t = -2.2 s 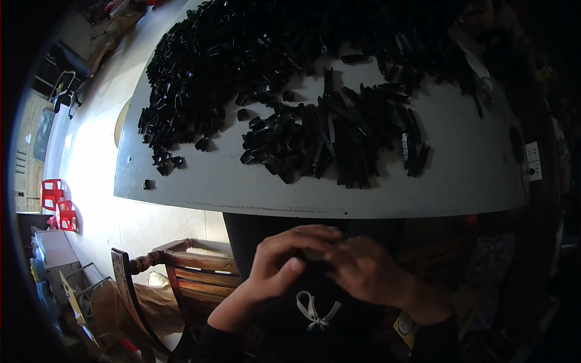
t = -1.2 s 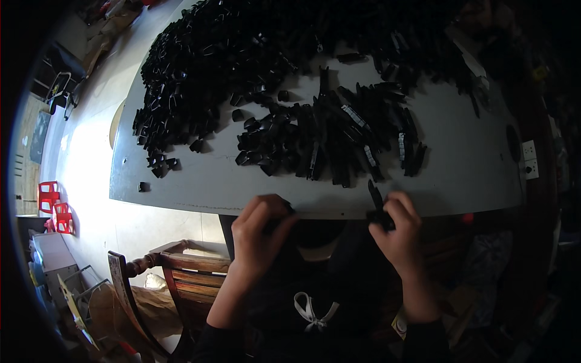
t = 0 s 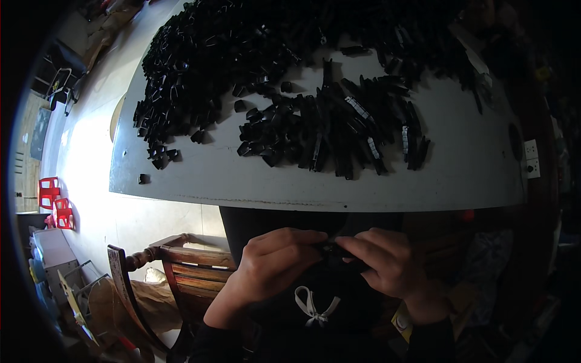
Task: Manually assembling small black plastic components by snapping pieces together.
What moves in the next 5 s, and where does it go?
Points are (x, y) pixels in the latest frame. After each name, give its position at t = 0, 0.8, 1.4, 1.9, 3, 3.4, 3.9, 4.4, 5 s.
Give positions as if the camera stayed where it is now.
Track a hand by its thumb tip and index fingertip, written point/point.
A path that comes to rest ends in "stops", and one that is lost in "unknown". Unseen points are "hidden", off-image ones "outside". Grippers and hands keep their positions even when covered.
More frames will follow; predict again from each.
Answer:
bunch of black plastic clips: (356, 263) (382, 170) (398, 189) (385, 202) (348, 252) (362, 225) (375, 194) (393, 206) (362, 258)
small black plastic cap: hidden hidden hidden hidden (260, 164) (260, 164) (259, 164) (289, 199) (325, 240)
left hand: (316, 260)/(314, 256) (298, 176)/(294, 166) (280, 174)/(280, 167) (286, 176)/(285, 166) (306, 244)/(310, 239) (311, 264)/(330, 266) (263, 186)/(267, 174) (285, 212)/(283, 205) (315, 255)/(311, 248)
right hand: (346, 258)/(340, 240) (376, 171)/(390, 158) (386, 195)/(380, 191) (373, 210)/(369, 208) (359, 248)/(344, 227) (334, 271)/(323, 262) (373, 203)/(374, 185) (377, 213)/(380, 196) (358, 258)/(345, 232)

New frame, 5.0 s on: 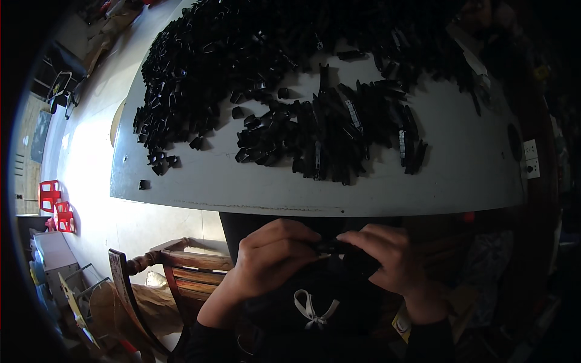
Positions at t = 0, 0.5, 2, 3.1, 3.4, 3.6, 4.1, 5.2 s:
bunch of black plastic clips: (360, 262) hidden (348, 256) hidden hidden hidden hidden hidden
long black plastic piece: hidden hidden (353, 181) (353, 181) (369, 197) (339, 228) (337, 243) hidden
small black plastic cap: hidden hidden (260, 160) (261, 161) (271, 191) (307, 227) (322, 247) hidden
left hand: (312, 260)/(308, 254) (322, 252)/(331, 239) (308, 240)/(306, 236) (261, 177)/(261, 167) (272, 205)/(272, 199) (304, 241)/(301, 235) (316, 267)/(314, 251) (281, 199)/(275, 191)
right hand: (356, 262)/(342, 237) (324, 277)/(316, 258) (359, 241)/(353, 219) (341, 219)/(348, 207) (362, 201)/(366, 192) (347, 225)/(356, 224) (324, 240)/(338, 239) (376, 189)/(381, 180)

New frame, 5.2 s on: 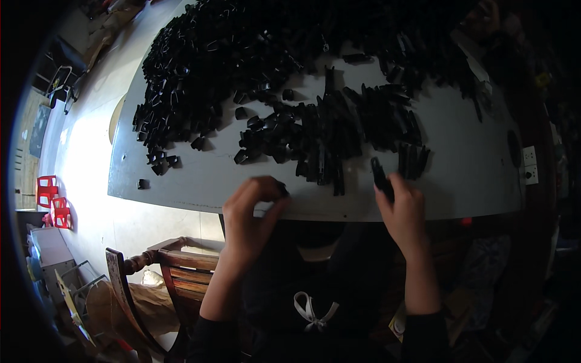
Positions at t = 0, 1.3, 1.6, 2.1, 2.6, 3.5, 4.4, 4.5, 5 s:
bunch of black plastic clips: (386, 189) hidden (337, 198) (373, 214) (348, 255) (326, 253) (346, 233) (347, 237) (345, 265)
left hand: (283, 201)/(278, 193) (316, 248)/(332, 233) (285, 184)/(294, 169) (288, 200)/(292, 192) (306, 231)/(307, 224) (317, 222)/(319, 210) (293, 229)/(289, 220) (295, 232)/(291, 223) (302, 248)/(297, 242)
right hand: (377, 193)/(382, 184) (325, 260)/(320, 251) (343, 204)/(339, 187) (358, 217)/(369, 208) (346, 237)/(344, 217) (329, 235)/(326, 231) (332, 221)/(337, 208) (331, 225)/(336, 211) (332, 244)/(336, 228)

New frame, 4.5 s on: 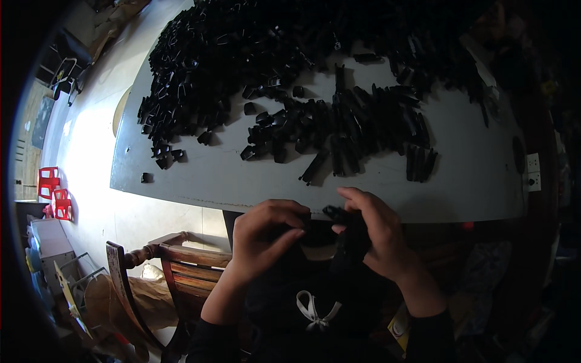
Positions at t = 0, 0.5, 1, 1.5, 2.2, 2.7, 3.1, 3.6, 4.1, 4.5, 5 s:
bunch of black plastic clips: (354, 238) (351, 266) (346, 277) (306, 314) (325, 210) (339, 265) (341, 272) (309, 311) hidden hidden hidden
long black plastic piece: (314, 168) (314, 168) (314, 168) (314, 168) (336, 181) (326, 229) (325, 235) hidden hidden hidden hidden
small black plastic cap: hidden hidden hidden hidden (242, 148) (242, 148) (242, 148) (242, 148) (245, 152) (289, 215) (310, 238)
left hand: (302, 232)/(298, 222) (308, 248)/(304, 242) (304, 258)/(309, 252) (293, 271)/(328, 278) (281, 183)/(279, 178) (298, 237)/(295, 233) (301, 244)/(297, 242) (293, 276)/(332, 277) (250, 159)/(244, 156) (285, 224)/(281, 218) (303, 252)/(300, 245)
right hand: (339, 225)/(344, 212) (339, 245)/(344, 228) (336, 258)/(337, 246) (303, 280)/(299, 272) (333, 218)/(331, 192) (347, 232)/(339, 219) (341, 243)/(335, 228) (307, 278)/(300, 272) (340, 184)/(348, 174) (333, 230)/(334, 211) (330, 253)/(324, 233)

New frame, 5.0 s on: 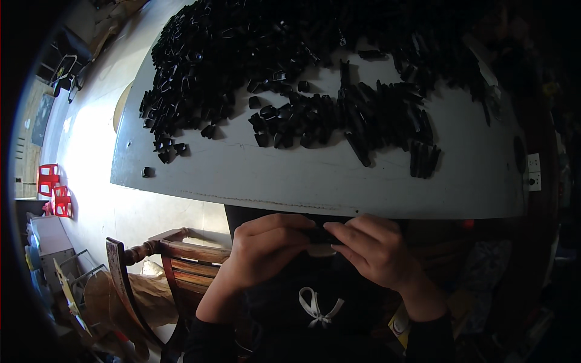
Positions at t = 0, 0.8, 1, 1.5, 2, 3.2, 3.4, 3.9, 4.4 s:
bunch of black plastic clips: hidden (354, 166) (351, 174) (362, 232) (364, 256) (408, 180) (373, 211) (360, 253) (385, 223)
small black plastic cap: hidden hidden hidden (271, 151) (271, 151) (279, 161) (313, 198) (338, 224) hidden
left hand: (307, 247)/(304, 240) (305, 147)/(304, 133) (303, 150)/(303, 137) (309, 199)/(315, 191) (322, 240)/(326, 212) (280, 166)/(271, 165) (309, 207)/(303, 202) (324, 234)/(326, 232) (335, 276)/(356, 283)
right hand: (334, 248)/(329, 228) (367, 155)/(352, 148) (362, 161)/(347, 153) (348, 219)/(349, 201) (345, 243)/(348, 220) (418, 166)/(406, 157) (384, 191)/(379, 188) (352, 233)/(358, 217) (326, 276)/(316, 260)

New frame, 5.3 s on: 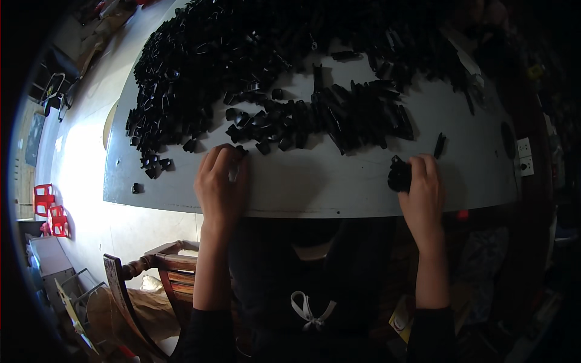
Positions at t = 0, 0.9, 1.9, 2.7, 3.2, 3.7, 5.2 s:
bunch of black plastic clips: (399, 177) (339, 274) (358, 274) (313, 315) (443, 155) (356, 256) hidden
long black plastic piece: (439, 145) (439, 145) (439, 145) (439, 145) (408, 176) (352, 223) hidden
small black plastic cap: (240, 152) (318, 246) (313, 248) hidden hidden hidden hidden
left hand: (243, 162)/(241, 159) (305, 254)/(305, 254) (306, 258)/(306, 257) (295, 285)/(335, 292) (267, 154)/(258, 147) (311, 230)/(312, 224) (286, 156)/(289, 140)
right hand: (406, 181)/(412, 165) (342, 246)/(343, 246) (346, 260)/(355, 243) (310, 284)/(304, 277) (449, 160)/(448, 142) (349, 234)/(353, 211) (388, 156)/(390, 149)

